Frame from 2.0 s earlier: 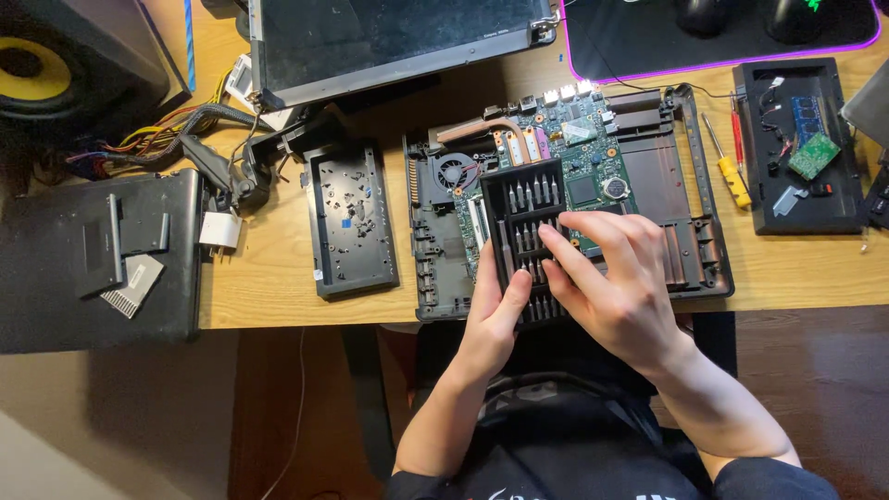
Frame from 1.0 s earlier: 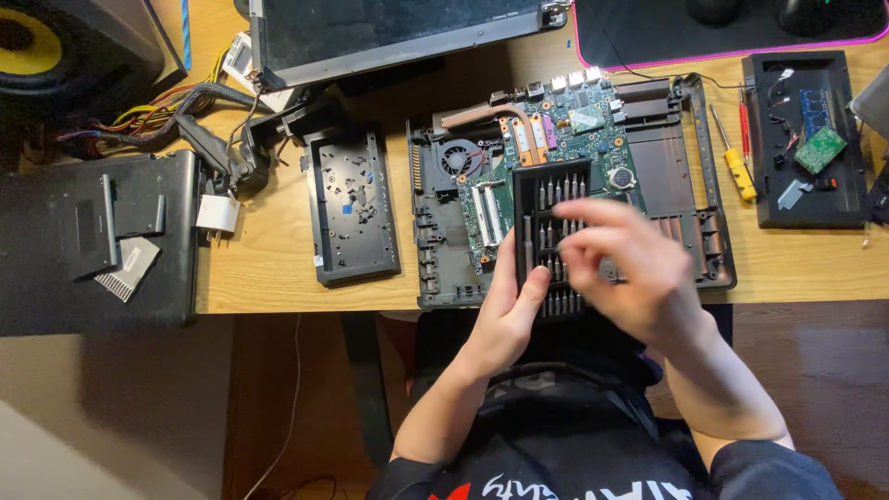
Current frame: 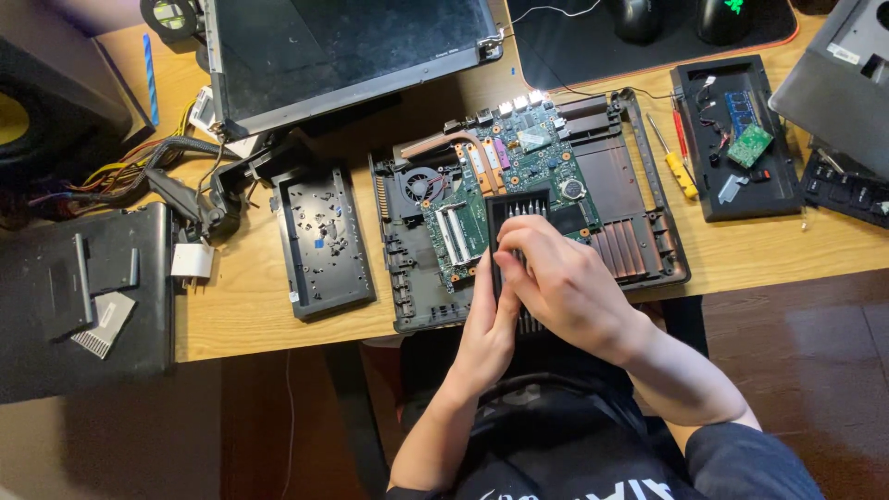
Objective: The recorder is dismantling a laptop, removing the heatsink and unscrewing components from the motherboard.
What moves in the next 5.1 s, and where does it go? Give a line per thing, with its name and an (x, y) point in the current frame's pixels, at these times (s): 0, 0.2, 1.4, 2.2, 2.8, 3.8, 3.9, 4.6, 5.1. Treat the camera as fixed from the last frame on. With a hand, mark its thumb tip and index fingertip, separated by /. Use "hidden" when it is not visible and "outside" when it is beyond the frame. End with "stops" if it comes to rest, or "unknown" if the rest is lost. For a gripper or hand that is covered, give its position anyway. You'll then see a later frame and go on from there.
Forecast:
black screwdriver bit holder: (522, 250) (526, 252) (286, 302) (255, 304) (257, 294) stops
silver precision screwdriver: (503, 260) (513, 267) (564, 305) (562, 317) (568, 302) (494, 407) (497, 409) (555, 351) (555, 338)
small screwdriver bit: hidden hidden (602, 190) (589, 211) hidden (545, 400) (547, 403) (459, 345) (501, 341)
left hand: (512, 282)/(502, 241) (521, 287)/(506, 240) (286, 317)/(271, 281) (266, 316)/(251, 303) (573, 337)/(567, 311) (535, 400)/(541, 382) (539, 403)/(540, 382) (446, 358)/(451, 349) (498, 344)/(498, 335)
right hand: (497, 263)/(508, 248) (499, 248)/(510, 236) (574, 188)/(575, 194) (563, 212)/(560, 209) (571, 266)/(570, 258) (532, 374)/(539, 343) (530, 376)/(536, 345) (584, 351)/(566, 337) (588, 328)/(574, 314)

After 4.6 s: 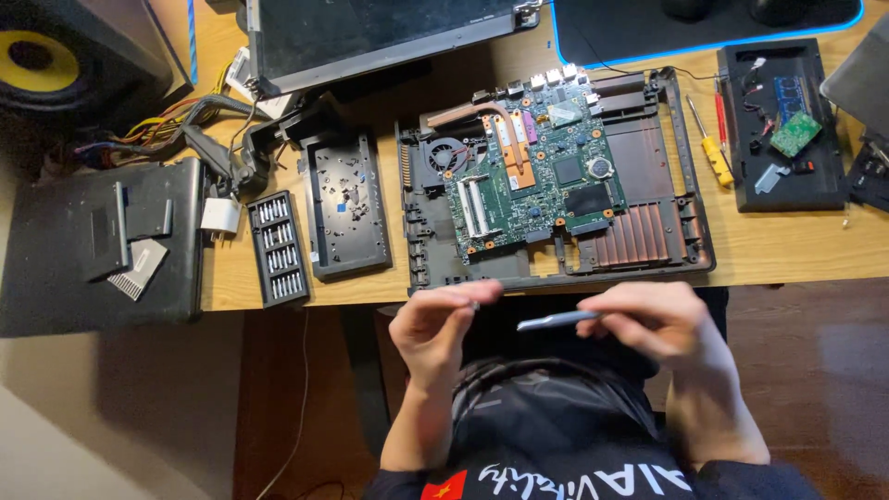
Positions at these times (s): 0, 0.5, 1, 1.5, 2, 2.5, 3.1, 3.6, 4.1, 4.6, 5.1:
silver precision screwdriver: (572, 318) (573, 303) (569, 310) (577, 308) (575, 316) (614, 300) (616, 264) (588, 152) (569, 86) (560, 87) (555, 88)
small screwdriver bit: (475, 306) (517, 306) (519, 309) (522, 307) (539, 304) (557, 302) (565, 268) (543, 167) (536, 108) (530, 110) (530, 111)
left hand: (462, 317)/(467, 309) (514, 309)/(515, 300) (520, 319)/(515, 307) (524, 312)/(517, 304) (534, 326)/(527, 322) (498, 290)/(498, 268) (437, 275)/(463, 303) (579, 256)/(556, 204) (569, 248)/(555, 199) stops
right hand: (600, 325)/(583, 310) (606, 303)/(594, 288) (578, 322)/(584, 296) (580, 314)/(585, 297) (585, 315)/(589, 300) (628, 282)/(620, 290) (631, 264)/(627, 256) (583, 155)/(585, 141) (561, 98)/(562, 81) (549, 99)/(551, 84) (545, 97)/(547, 85)

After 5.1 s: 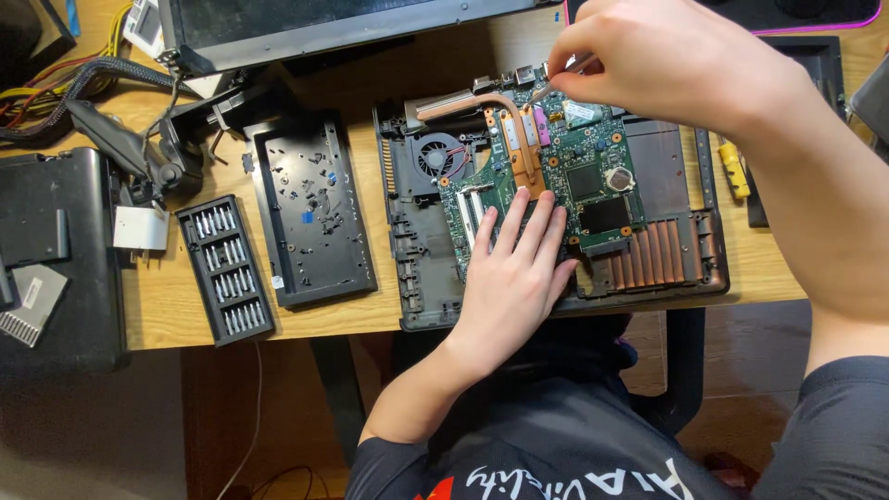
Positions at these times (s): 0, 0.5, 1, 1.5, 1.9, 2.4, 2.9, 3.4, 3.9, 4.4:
silver precision screwdriver: (569, 72) (541, 83) (536, 79) (542, 76) (542, 79) (547, 76) (553, 68) (532, 77) (537, 115) (524, 135)
small screwdriver bit: (535, 99) (528, 107) (526, 106) (530, 105) (530, 106) (527, 106) (529, 106) (510, 105) (516, 152) hidden
right hand: (558, 85)/(558, 66) (527, 69)/(539, 51) (538, 64)/(533, 33) (528, 54)/(533, 30) (542, 66)/(544, 43) (534, 65)/(555, 33) (549, 74)/(550, 56) (529, 77)/(536, 64) (537, 120)/(540, 105) (519, 140)/(546, 120)

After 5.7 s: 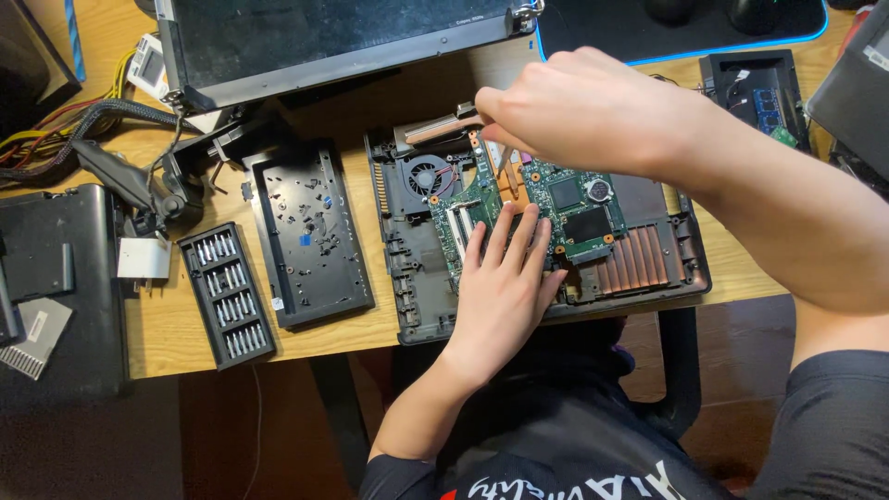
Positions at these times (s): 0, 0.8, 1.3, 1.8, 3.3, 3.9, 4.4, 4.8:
silver precision screwdriver: (507, 150) (507, 148) (512, 147) (539, 141) (533, 146) (532, 145) (542, 99) (508, 107)
small screwdriver bit: (497, 175) (496, 176) (496, 176) (522, 165) (518, 168) (518, 168) (503, 147) (492, 132)
right hand: (494, 148)/(515, 124) (495, 155)/(503, 137) (525, 151)/(516, 135) (541, 130)/(560, 122) (535, 142)/(556, 119) (535, 138)/(530, 112) (535, 116)/(554, 108) (506, 106)/(523, 95)

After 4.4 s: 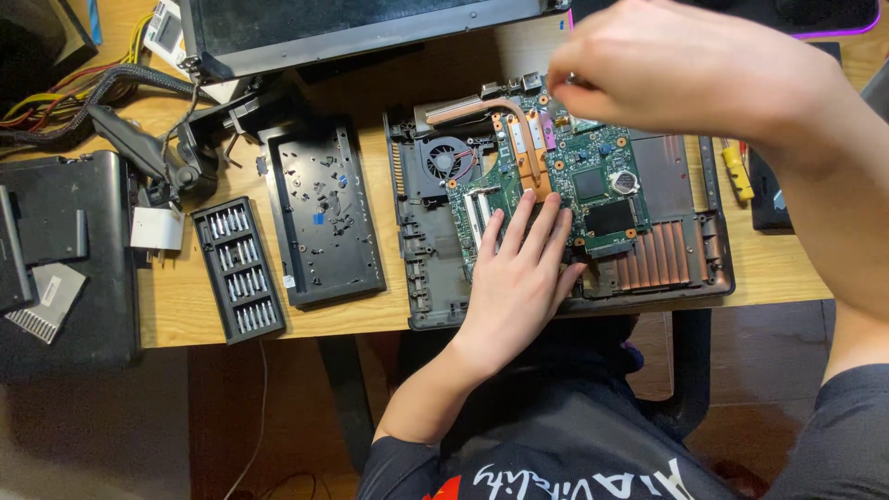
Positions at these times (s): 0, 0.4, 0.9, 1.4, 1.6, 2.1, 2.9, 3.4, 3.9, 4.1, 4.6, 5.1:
silver precision screwdriver: (571, 81) (534, 88) (522, 96) (521, 97) (520, 85) (518, 93) (525, 93) (561, 79) (554, 83) (548, 88) (543, 91) (526, 90)
small screwdriver bit: (526, 131) (515, 114) (512, 115) (511, 118) (511, 119) (509, 119) (512, 120) (536, 111) (534, 115) (534, 115) (532, 118) (510, 120)
right hand: (563, 98)/(583, 91) (532, 87)/(551, 76) (523, 95)/(532, 84) (506, 87)/(522, 55) (507, 96)/(520, 68) (519, 77)/(519, 57) (521, 97)/(539, 77) (561, 80)/(560, 67) (554, 79)/(555, 69) (535, 78)/(540, 66) (539, 73)/(550, 53) (523, 82)/(525, 77)

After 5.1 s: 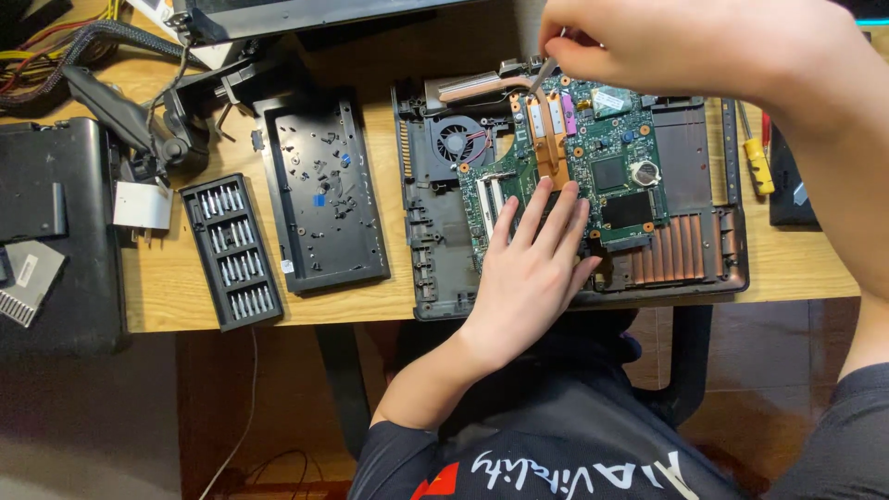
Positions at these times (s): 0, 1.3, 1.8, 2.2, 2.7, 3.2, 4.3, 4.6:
silver precision screwdriver: (551, 61) (550, 67) (573, 105) (569, 106) (558, 124) (558, 119) (698, 126) (672, 129)
small screwdriver bit: (531, 94) (530, 98) (541, 145) (541, 145) (542, 144) (540, 146) hidden hidden
copper heatsink with heat pipe: (535, 103) (535, 103) (535, 103) (535, 103) (535, 103) (535, 103) (529, 50) (582, 109)
left hand: (592, 261)/(579, 202) (591, 261)/(578, 202) (593, 260)/(580, 200) (593, 260)/(581, 200) (594, 259)/(582, 201) (592, 257)/(581, 200) (465, 55)/(454, 40) (499, 114)/(488, 72)
right hand: (550, 51)/(551, 46) (554, 49)/(548, 28) (579, 108)/(573, 88) (572, 114)/(580, 87) (560, 113)/(577, 91) (550, 109)/(582, 85) (686, 129)/(677, 140) (651, 150)/(624, 127)

